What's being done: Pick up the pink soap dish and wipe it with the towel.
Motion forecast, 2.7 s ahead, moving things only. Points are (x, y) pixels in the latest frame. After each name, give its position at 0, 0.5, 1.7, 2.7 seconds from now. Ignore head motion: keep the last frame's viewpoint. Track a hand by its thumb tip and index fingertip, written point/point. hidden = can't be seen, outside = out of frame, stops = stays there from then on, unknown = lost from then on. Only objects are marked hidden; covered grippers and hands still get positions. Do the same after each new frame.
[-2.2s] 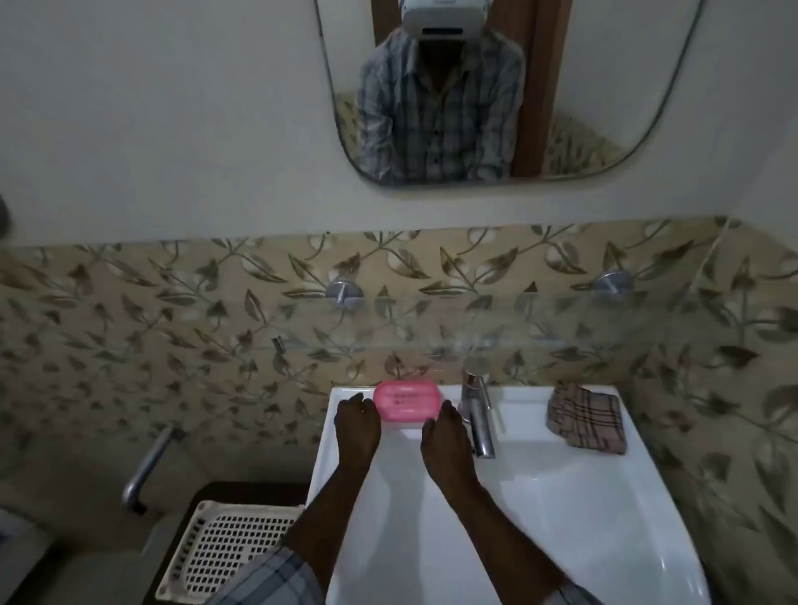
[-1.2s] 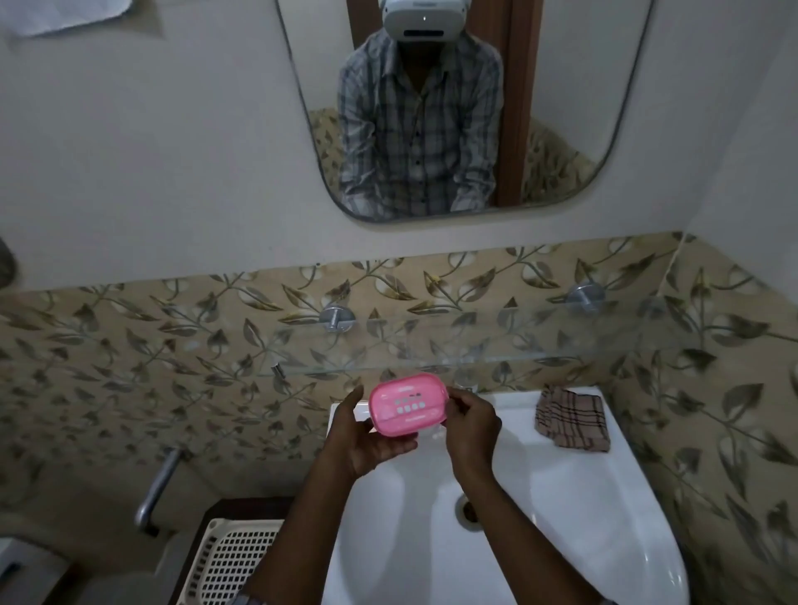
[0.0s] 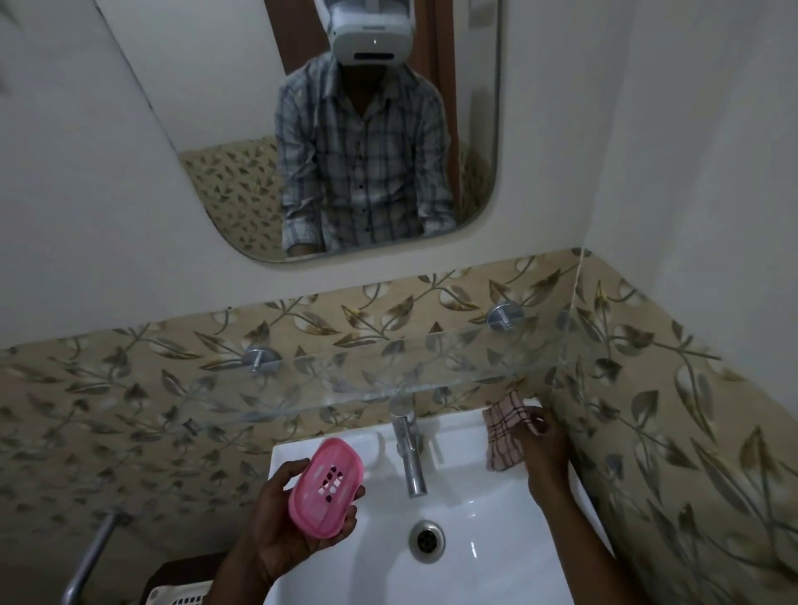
pink soap dish: (327, 488) (359, 500) (333, 514) (344, 489)
checkered towel: (510, 432) (383, 453) (349, 523) (356, 540)
left hand: (319, 466)/(358, 481) (353, 462)/(388, 481) (350, 477)/(378, 489) (358, 462)/(385, 485)
right hand: (516, 434)/(518, 415) (395, 465)/(387, 438) (348, 518)/(330, 502) (360, 534)/(340, 512)

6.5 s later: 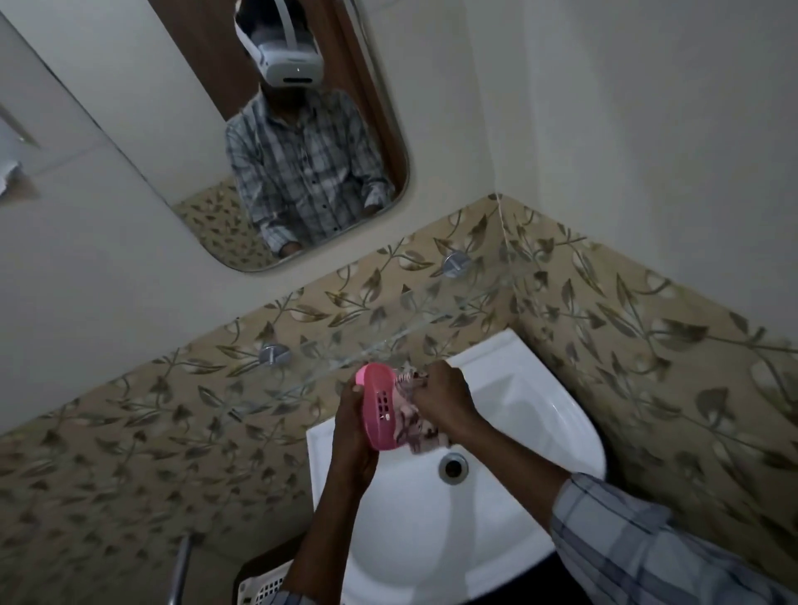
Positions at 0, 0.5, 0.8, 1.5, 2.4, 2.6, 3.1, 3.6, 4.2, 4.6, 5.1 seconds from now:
pink soap dish: (379, 407) (382, 402) (378, 430) (370, 381) (368, 407) (366, 390) (369, 411) (368, 408) (364, 410) (367, 421) (372, 423)
checkered towel: (415, 413) (392, 385) (387, 395) (389, 404) (392, 442) (376, 432) (393, 401) (385, 410) (381, 416) (410, 461) (407, 427)
left hand: (362, 384)/(377, 371) (367, 376)/(396, 382) (368, 390)/(386, 398) (359, 370)/(390, 380) (348, 381)/(379, 393) (357, 388)/(384, 393) (360, 387)/(391, 392) (345, 389)/(369, 390) (340, 395)/(356, 385) (326, 406)/(361, 398) (367, 389)/(361, 405)
right hand: (407, 383)/(417, 390) (389, 400)/(378, 381) (385, 408)/(381, 400) (389, 425)/(372, 415) (401, 439)/(385, 434) (374, 416)/(368, 412) (388, 425)/(369, 404) (393, 422)/(385, 401) (378, 424)/(376, 410) (393, 430)/(400, 429) (391, 441)/(403, 417)

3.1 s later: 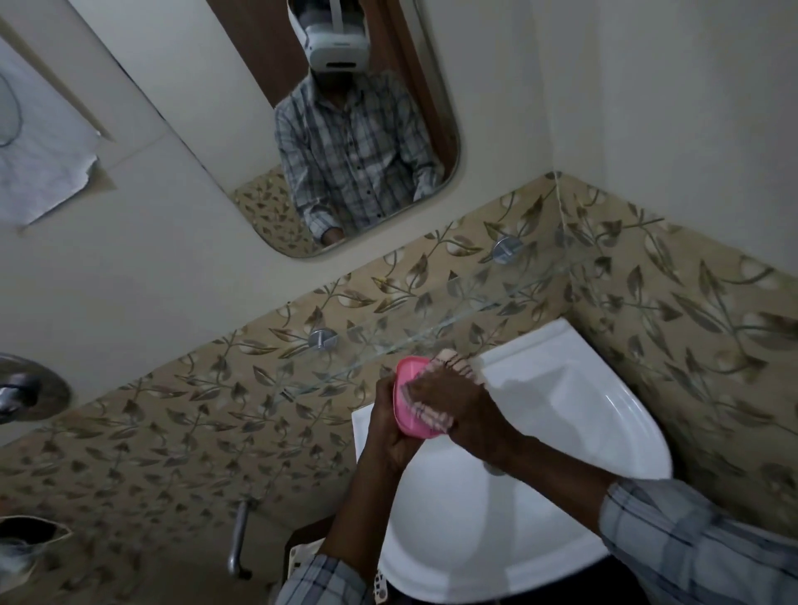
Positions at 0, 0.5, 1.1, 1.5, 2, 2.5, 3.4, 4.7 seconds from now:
pink soap dish: (415, 398) (414, 395) (410, 396) (413, 408) (419, 410) (411, 423) (416, 415) (393, 409)
checkered towel: (440, 389) (431, 397) (427, 404) (457, 451) (455, 416) (470, 371) (421, 395) (447, 412)
left hand: (407, 374)/(438, 380) (391, 375)/(414, 377) (387, 381)/(402, 371) (373, 391)/(407, 385) (414, 376)/(407, 391) (399, 397)/(438, 415) (401, 388)/(428, 386) (374, 385)/(401, 392)
right hand: (435, 413)/(416, 391) (439, 410)/(432, 389) (425, 411)/(423, 398) (440, 419)/(447, 418) (438, 429)/(450, 406) (467, 374)/(454, 357) (432, 392)/(428, 373) (443, 405)/(433, 394)

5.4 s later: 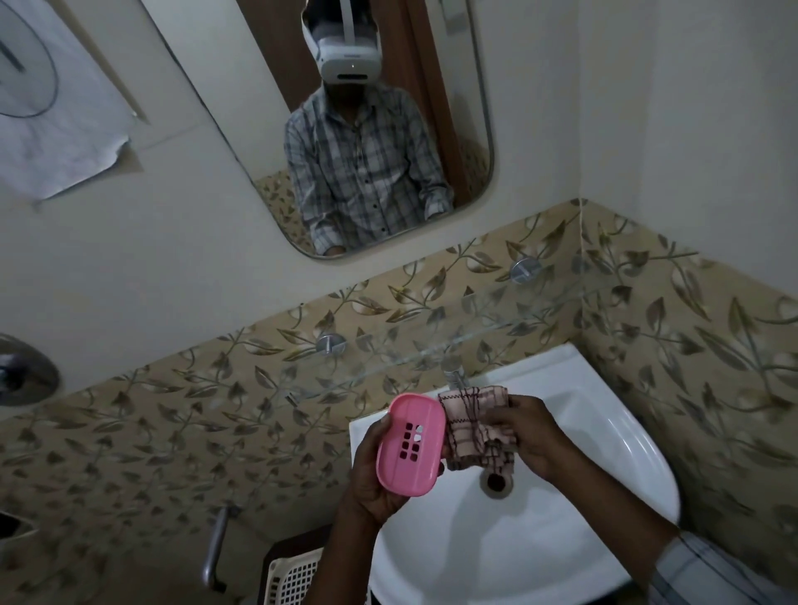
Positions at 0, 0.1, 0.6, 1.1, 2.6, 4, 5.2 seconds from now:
pink soap dish: (411, 444) (410, 447) (413, 441) (425, 445) (414, 444) (423, 442) (426, 422)
checkered towel: (476, 428) (479, 428) (468, 440) (476, 442) (500, 408) (452, 462) (459, 427)
left hand: (404, 427)/(437, 428) (400, 428)/(437, 432) (411, 434)/(440, 426) (421, 434)/(444, 428) (387, 404)/(438, 426) (423, 405)/(458, 431) (437, 421)/(448, 410)
right hand: (483, 420)/(476, 410) (486, 414)/(472, 414) (479, 420)/(477, 397) (464, 421)/(467, 410) (509, 390)/(500, 388) (469, 467)/(436, 458) (426, 410)/(431, 423)

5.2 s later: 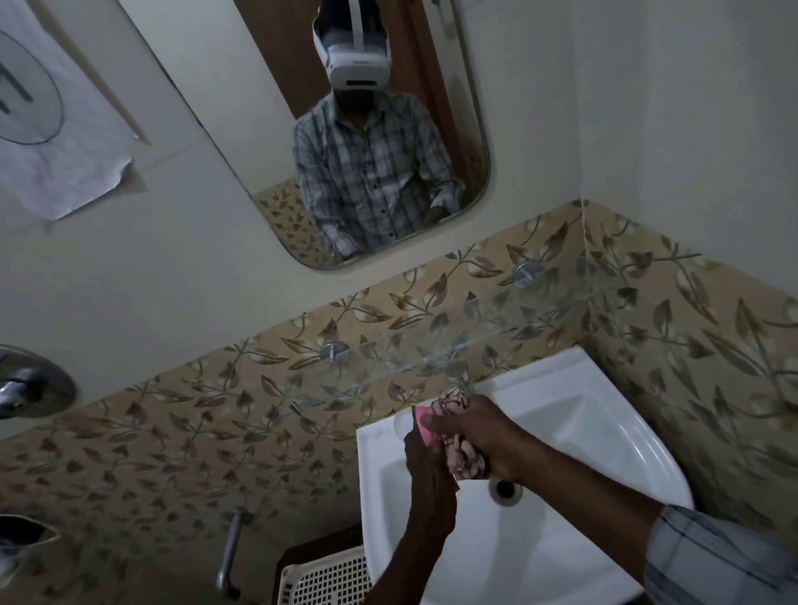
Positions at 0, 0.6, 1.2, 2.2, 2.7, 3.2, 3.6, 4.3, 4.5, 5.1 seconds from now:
pink soap dish: (428, 430) (431, 438) (424, 470) (429, 422) (441, 479) (426, 446) (429, 442) (434, 431) (424, 444) (437, 475)
checkered towel: (459, 437) (447, 463) (446, 475) (471, 454) (424, 431) (461, 379) (465, 431) (457, 416) (433, 429) (436, 423)
left hand: (439, 429)/(449, 418) (410, 413)/(445, 427) (409, 419)/(448, 446) (419, 418)/(439, 413) (416, 430)/(451, 427) (396, 417)/(446, 422) (423, 416)/(436, 418) (431, 423)/(440, 431) (429, 434)/(438, 446) (457, 440)/(454, 424)
right hand: (425, 419)/(431, 432) (450, 467)/(446, 471) (465, 480)/(447, 488) (462, 427)/(451, 436) (424, 432)/(416, 431) (471, 389)/(447, 372) (454, 434)/(469, 453) (466, 420)/(452, 384) (447, 438)/(424, 394) (441, 421)/(430, 394)

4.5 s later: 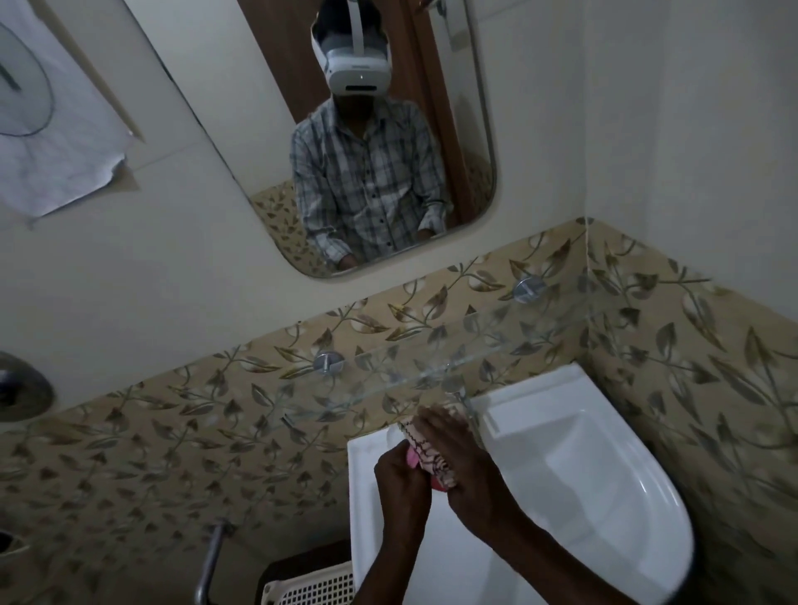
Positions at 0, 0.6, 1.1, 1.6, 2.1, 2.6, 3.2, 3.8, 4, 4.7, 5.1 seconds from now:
pink soap dish: (421, 464) (434, 496) (430, 462) (412, 452) (439, 432) (422, 442) (421, 454) (417, 453) (413, 460) (420, 461) (411, 454)
checkered towel: (431, 449) (435, 442) (448, 433) (424, 444) (470, 467) (451, 446) (431, 482) (423, 472) (446, 499) (470, 452) (425, 496)
left hand: (427, 454)/(436, 467) (455, 460)/(453, 443) (430, 447)/(443, 458) (444, 461)/(450, 443) (441, 436)/(437, 433) (420, 418)/(437, 416) (394, 446)/(435, 436) (395, 444)/(425, 429) (391, 440)/(416, 433) (386, 445)/(415, 423) (399, 452)/(434, 442)
right hand: (445, 459)/(423, 412) (439, 440)/(428, 411) (450, 432)/(439, 403) (431, 447)/(418, 415) (456, 442)/(460, 434) (445, 464)/(454, 427) (461, 487)/(437, 467) (437, 457)/(430, 424) (475, 515)/(441, 482) (453, 444)/(459, 449) (428, 501)/(407, 474)

